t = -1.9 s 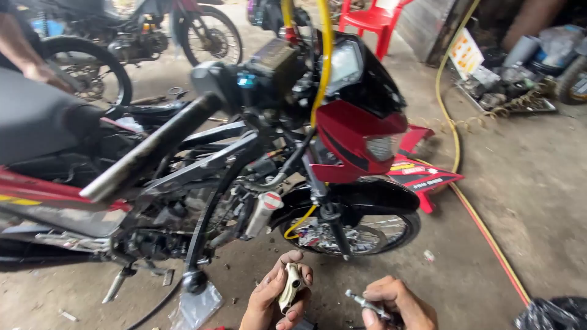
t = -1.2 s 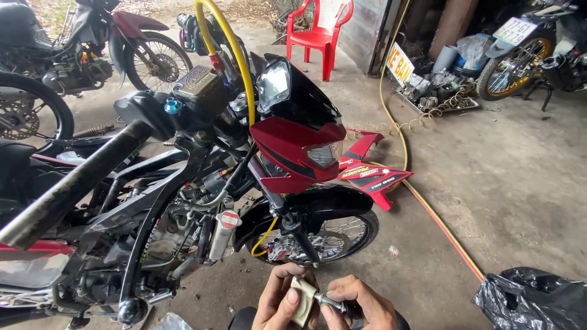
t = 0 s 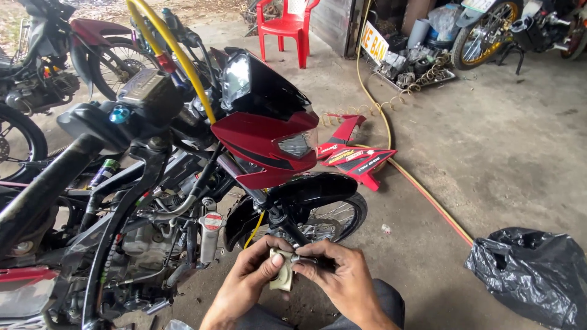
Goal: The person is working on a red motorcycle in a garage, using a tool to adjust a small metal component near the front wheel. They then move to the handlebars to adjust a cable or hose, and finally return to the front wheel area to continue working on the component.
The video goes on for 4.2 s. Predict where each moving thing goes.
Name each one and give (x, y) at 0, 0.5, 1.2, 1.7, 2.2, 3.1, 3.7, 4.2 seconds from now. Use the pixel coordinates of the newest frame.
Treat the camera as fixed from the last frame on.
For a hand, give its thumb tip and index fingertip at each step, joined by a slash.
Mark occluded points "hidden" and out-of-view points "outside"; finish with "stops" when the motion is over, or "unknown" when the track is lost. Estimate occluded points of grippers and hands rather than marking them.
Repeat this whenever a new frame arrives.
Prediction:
cream throttle housing: (282, 269) (276, 269) (259, 261) (262, 264) (272, 262) (270, 258) (278, 258) (284, 261)
black throttle cable with metal elbow: (309, 261) (307, 259) (318, 258) (318, 267) (326, 260) (318, 270) stops
left hand: (283, 257)/(292, 254) (274, 248)/(285, 248) (251, 286)/(271, 233) (244, 261)/(279, 270) (282, 274)/(270, 264) (267, 269)/(282, 261) (276, 269)/(288, 262) (280, 269)/(296, 266)
right hand: (294, 269)/(298, 255) (290, 264)/(293, 254) (309, 262)/(312, 255) (313, 274)/(314, 261) (321, 266)/(324, 253) (309, 276)/(314, 262) stops

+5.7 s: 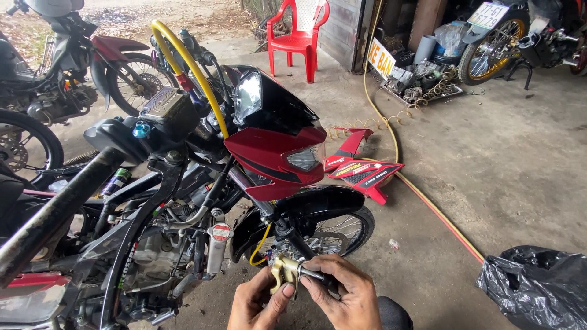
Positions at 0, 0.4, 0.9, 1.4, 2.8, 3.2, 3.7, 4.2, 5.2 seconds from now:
cream throttle housing: (285, 272) (289, 278) (287, 273) (285, 273) (262, 265) (244, 261) (263, 271) (288, 280) (291, 275)
black throttle cable with metal elbow: (316, 275) (318, 280) (316, 277) (315, 276) (326, 273) (326, 278) (314, 288) (316, 277) (309, 276)
left hand: (293, 286)/(295, 280) (299, 296)/(298, 284) (295, 290)/(298, 277) (293, 287)/(293, 289) (270, 274)/(276, 264) (245, 275)/(248, 250) (278, 279)/(254, 256) (298, 319)/(277, 266) (288, 286)/(282, 248)
right hand: (304, 280)/(305, 270) (307, 282)/(308, 276) (303, 281)/(304, 268) (302, 279)/(301, 266) (314, 276)/(313, 263) (319, 284)/(318, 272) (307, 294)/(307, 278) (308, 280)/(309, 265) (310, 280)/(309, 265)

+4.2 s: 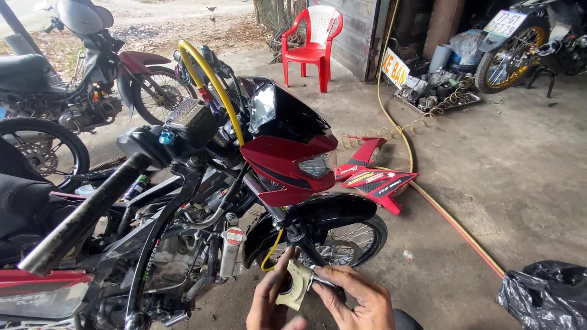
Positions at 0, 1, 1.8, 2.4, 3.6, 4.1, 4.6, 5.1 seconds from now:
cream throttle housing: (295, 284) (299, 280) (289, 296) (379, 295) (338, 270) (331, 274) (332, 273) (330, 261)
black throttle cable with metal elbow: (324, 282) (317, 281) (307, 297) hidden (365, 273) (357, 280) (353, 277) (354, 262)
left hand: (304, 322)/(285, 269) (296, 291)/(291, 253) (293, 306)/(281, 273) (371, 274)/(372, 264) (344, 282)/(342, 251) (338, 289)/(334, 251) (337, 285)/(338, 249) (335, 273)/(334, 237)
right hand: (316, 285)/(317, 270) (318, 285)/(316, 270) (312, 298)/(314, 287) (386, 282)/(391, 264) (361, 278)/(358, 267) (357, 283)/(357, 272) (354, 281)/(355, 268) (357, 266)/(346, 261)

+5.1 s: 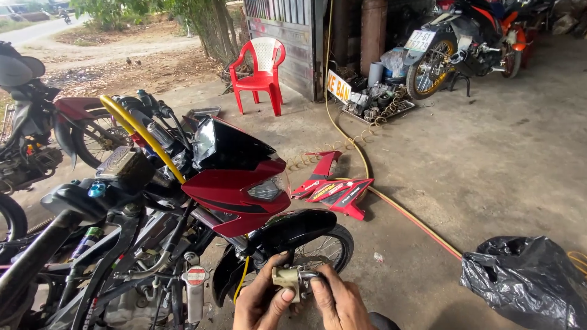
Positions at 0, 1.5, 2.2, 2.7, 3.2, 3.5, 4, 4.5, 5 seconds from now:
cream throttle housing: (286, 280) (281, 266) (278, 263) (276, 280) (285, 283) (291, 283) (291, 291) (288, 286) (287, 285)
black throttle cable with metal elbow: (313, 276) (313, 288) (313, 306) (276, 296) (291, 298) (300, 299) (308, 302) (308, 296) (305, 294)
left hand: (292, 290)/(288, 255) (296, 282)/(274, 230) (286, 272)/(271, 239) (273, 285)/(286, 248) (288, 295)/(297, 245) (295, 293)/(297, 249) (299, 307)/(304, 259) (291, 303)/(295, 263) (295, 299)/(299, 260)
right hand: (315, 279)/(306, 277) (298, 265)/(296, 256) (290, 267)/(289, 254) (288, 279)/(263, 265) (304, 275)/(282, 268) (305, 284)/(288, 270) (320, 295)/(296, 283) (321, 285)/(303, 276) (315, 292)/(299, 276)

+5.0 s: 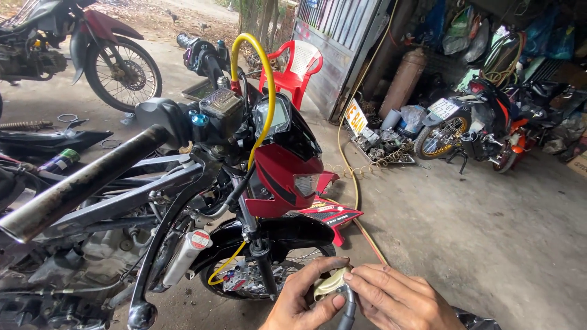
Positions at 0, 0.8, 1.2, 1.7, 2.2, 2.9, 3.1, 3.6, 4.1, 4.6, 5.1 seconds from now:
cream throttle housing: (331, 282) (337, 293) (340, 294) (337, 296) (374, 323) (388, 325) (365, 297) (359, 283) (353, 277) (350, 278) (355, 281)
black throttle cable with metal elbow: (349, 297) (357, 311) (350, 315) (345, 316) (370, 318) (414, 322) (394, 305) (371, 303) (370, 302) (362, 298) (366, 309)
left hand: (342, 298)/(345, 263) (349, 302)/(343, 270) (340, 296)/(341, 273) (339, 301)/(339, 273) (363, 314)/(365, 302) (389, 326)/(391, 293) (367, 314)/(370, 273) (368, 296)/(360, 263) (360, 286)/(354, 256) (359, 288)/(354, 258) (364, 295)/(360, 260)
right hand: (357, 298)/(349, 277) (362, 298)/(361, 290) (353, 308)/(351, 302) (350, 308)/(343, 302) (391, 329)/(377, 315) (413, 320)/(398, 318) (388, 305)/(382, 308) (372, 292)/(365, 295) (378, 286)/(362, 300) (366, 296)/(356, 284) (368, 294)/(360, 288)

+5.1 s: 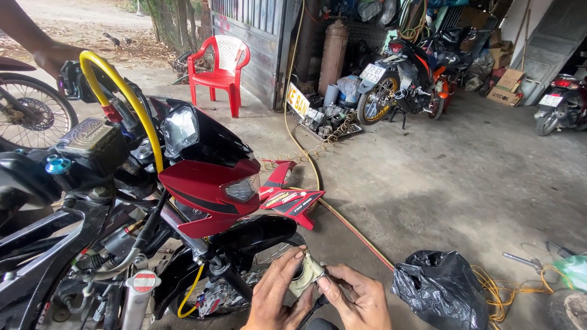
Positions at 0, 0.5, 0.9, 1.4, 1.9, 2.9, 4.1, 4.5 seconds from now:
cream throttle housing: (305, 273) (302, 273) (306, 263) (293, 250) (289, 248) (299, 247) (370, 302) (374, 297)
black throttle cable with metal elbow: (323, 295) (324, 289) (328, 289) (321, 283) (318, 297) (321, 294) hidden hidden
left hand: (315, 285)/(301, 254) (309, 278)/(298, 253) (312, 282)/(301, 245) (298, 274)/(288, 232) (295, 273)/(285, 230) (302, 271)/(295, 231) (339, 293)/(354, 296) (345, 286)/(355, 291)
right hand: (321, 281)/(315, 277) (330, 273)/(316, 281) (322, 269)/(319, 265) (307, 249)/(307, 259) (297, 246)/(302, 252) (300, 241)/(315, 257) (383, 273)/(366, 279) (381, 271)/(366, 277)

